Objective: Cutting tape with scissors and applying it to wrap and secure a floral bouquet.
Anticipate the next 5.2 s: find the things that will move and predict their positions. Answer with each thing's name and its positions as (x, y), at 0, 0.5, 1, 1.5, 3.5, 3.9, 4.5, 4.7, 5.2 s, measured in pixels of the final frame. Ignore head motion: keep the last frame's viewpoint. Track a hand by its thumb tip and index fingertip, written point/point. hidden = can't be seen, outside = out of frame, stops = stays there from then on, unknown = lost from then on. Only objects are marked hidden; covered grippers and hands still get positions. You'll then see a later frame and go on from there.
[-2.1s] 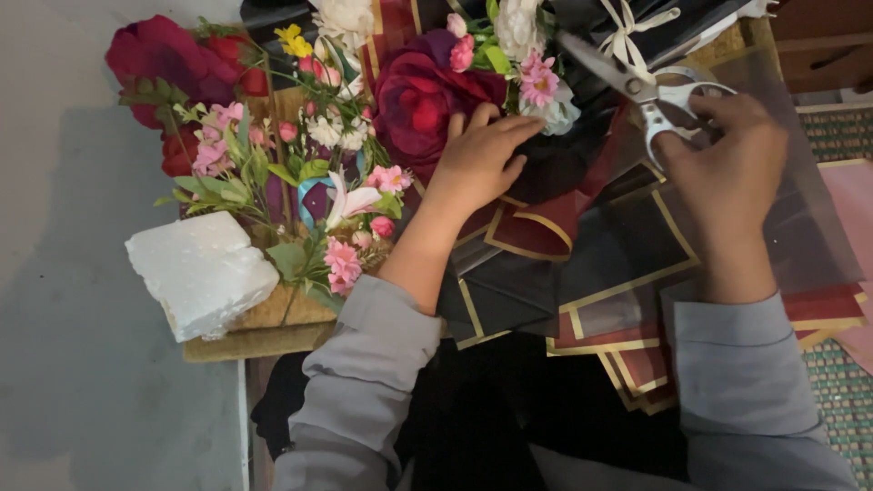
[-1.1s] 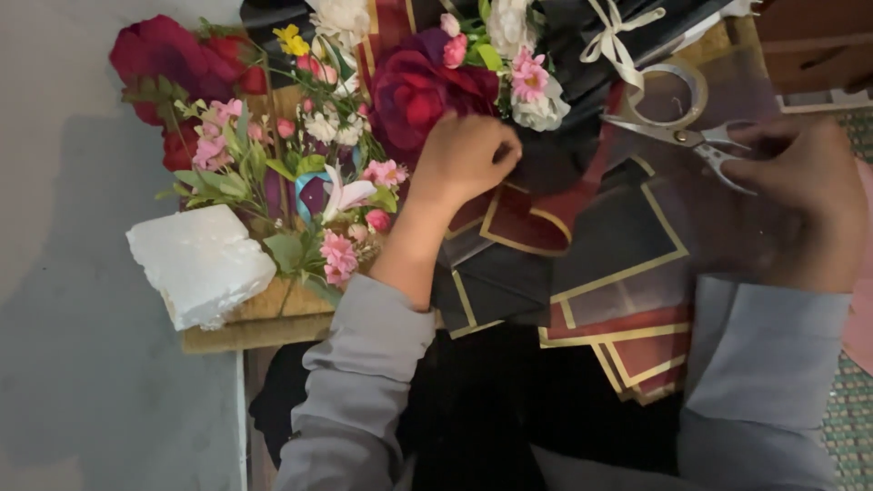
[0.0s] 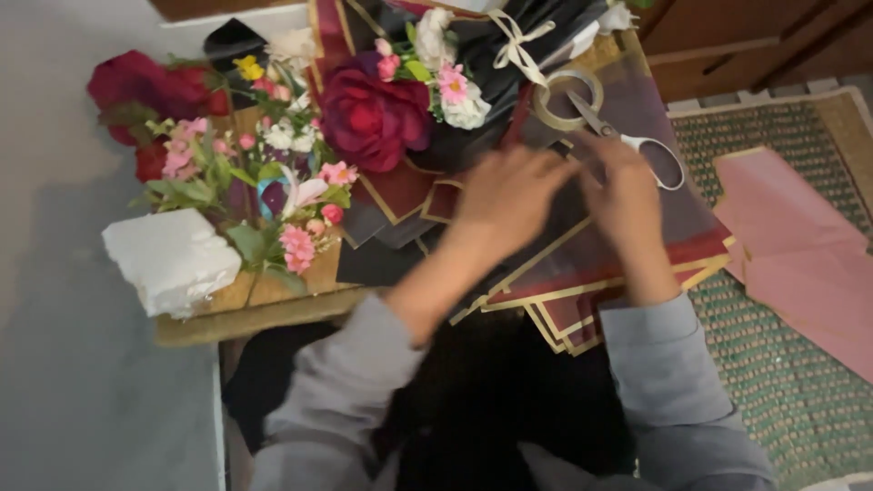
bouquet in black and maroon wrap with white bow: (453, 93) (453, 95) (460, 111) (463, 154) (443, 114) (336, 156) (338, 165) stops
left hand: (542, 192)/(573, 168) (452, 214)/(442, 154) (397, 200)/(417, 165) (378, 240)/(395, 223) (519, 160)/(534, 126) (371, 221)/(409, 177) (376, 234)/(402, 179) (379, 236)/(401, 175) (602, 169)/(605, 142)
right hand: (580, 172)/(575, 133) (490, 166)/(468, 153) (492, 174)/(476, 157) (461, 258)/(446, 227) unknown

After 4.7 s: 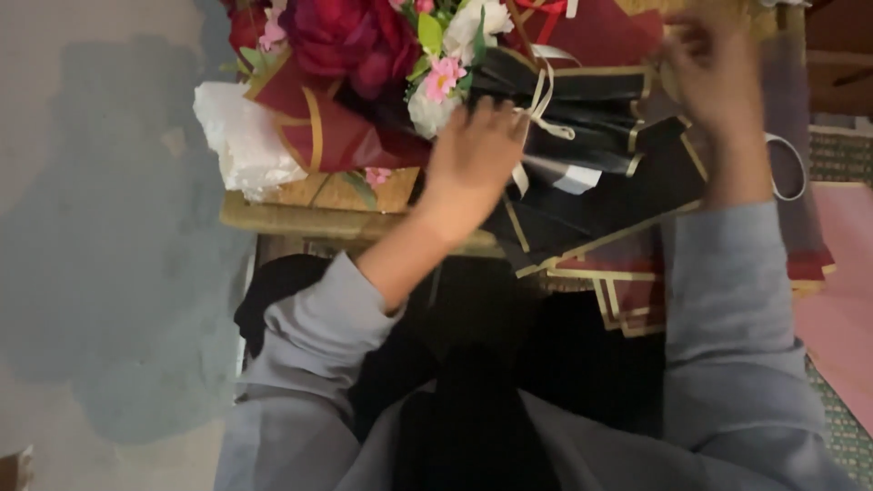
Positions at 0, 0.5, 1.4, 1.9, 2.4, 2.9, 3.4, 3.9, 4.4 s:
silver scissors: (777, 157) (751, 125) (785, 103) (544, 68) (468, 70) (509, 56) (528, 59) (505, 7) (506, 34)
left hand: (477, 172)/(520, 112) (725, 161)/(742, 131) (704, 210)/(783, 195) (461, 95)/(470, 90) (406, 122)/(403, 117) (425, 75)/(430, 68) (429, 78)/(431, 52) (414, 48)/(437, 44) (430, 60)/(446, 67)
right hand: (663, 34)/(662, 21) (776, 132)/(784, 132) (799, 152)/(804, 133) (579, 102)/(585, 73) (517, 112)/(525, 83) (563, 97)/(566, 60) (583, 98)/(586, 57) (575, 54)/(563, 29) (539, 83)/(555, 53)

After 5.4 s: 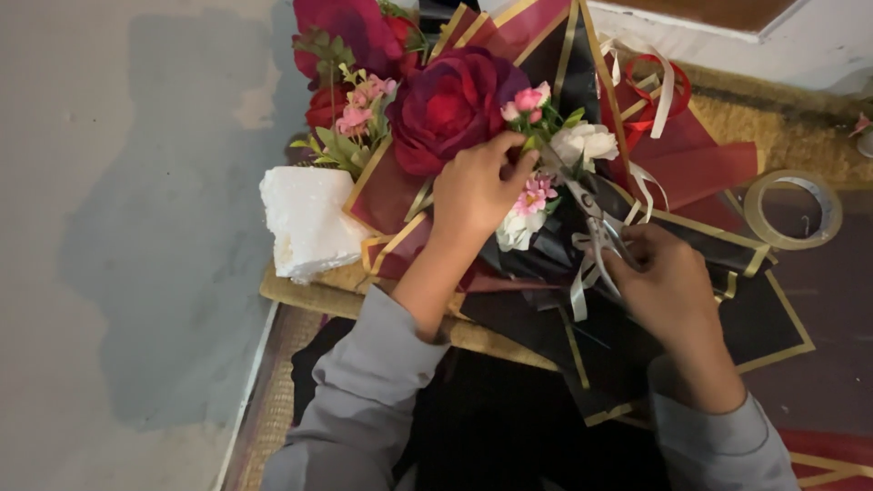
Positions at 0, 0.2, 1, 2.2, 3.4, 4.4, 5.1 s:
left hand: (532, 155)/(523, 146) (531, 165)/(522, 162) (534, 164)/(527, 160) (534, 166)/(533, 155) stops
right hand: (600, 251)/(614, 242) (596, 256)/(605, 247) (598, 258)/(608, 254) (595, 263)/(607, 263) (591, 265)/(601, 265) (577, 270)/(601, 272) (578, 269)/(604, 260)

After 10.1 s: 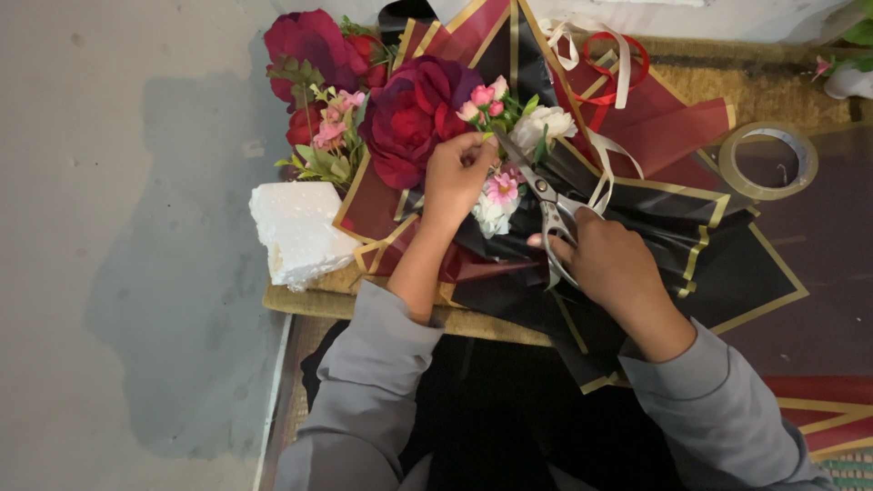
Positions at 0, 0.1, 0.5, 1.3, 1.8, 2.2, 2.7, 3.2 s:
left hand: (498, 144)/(500, 144) (497, 145)/(499, 144) (500, 148)/(501, 144) (498, 149)/(500, 150) (501, 149)/(502, 148) (503, 145)/(499, 141) (495, 147)/(488, 148) (490, 163)/(498, 144)
right hand: (539, 232)/(574, 239) (537, 240)/(576, 243) (532, 243)/(576, 247) (536, 237)/(576, 240) (542, 228)/(573, 239) (539, 226)/(576, 250) (562, 223)/(568, 229) (558, 222)/(553, 218)

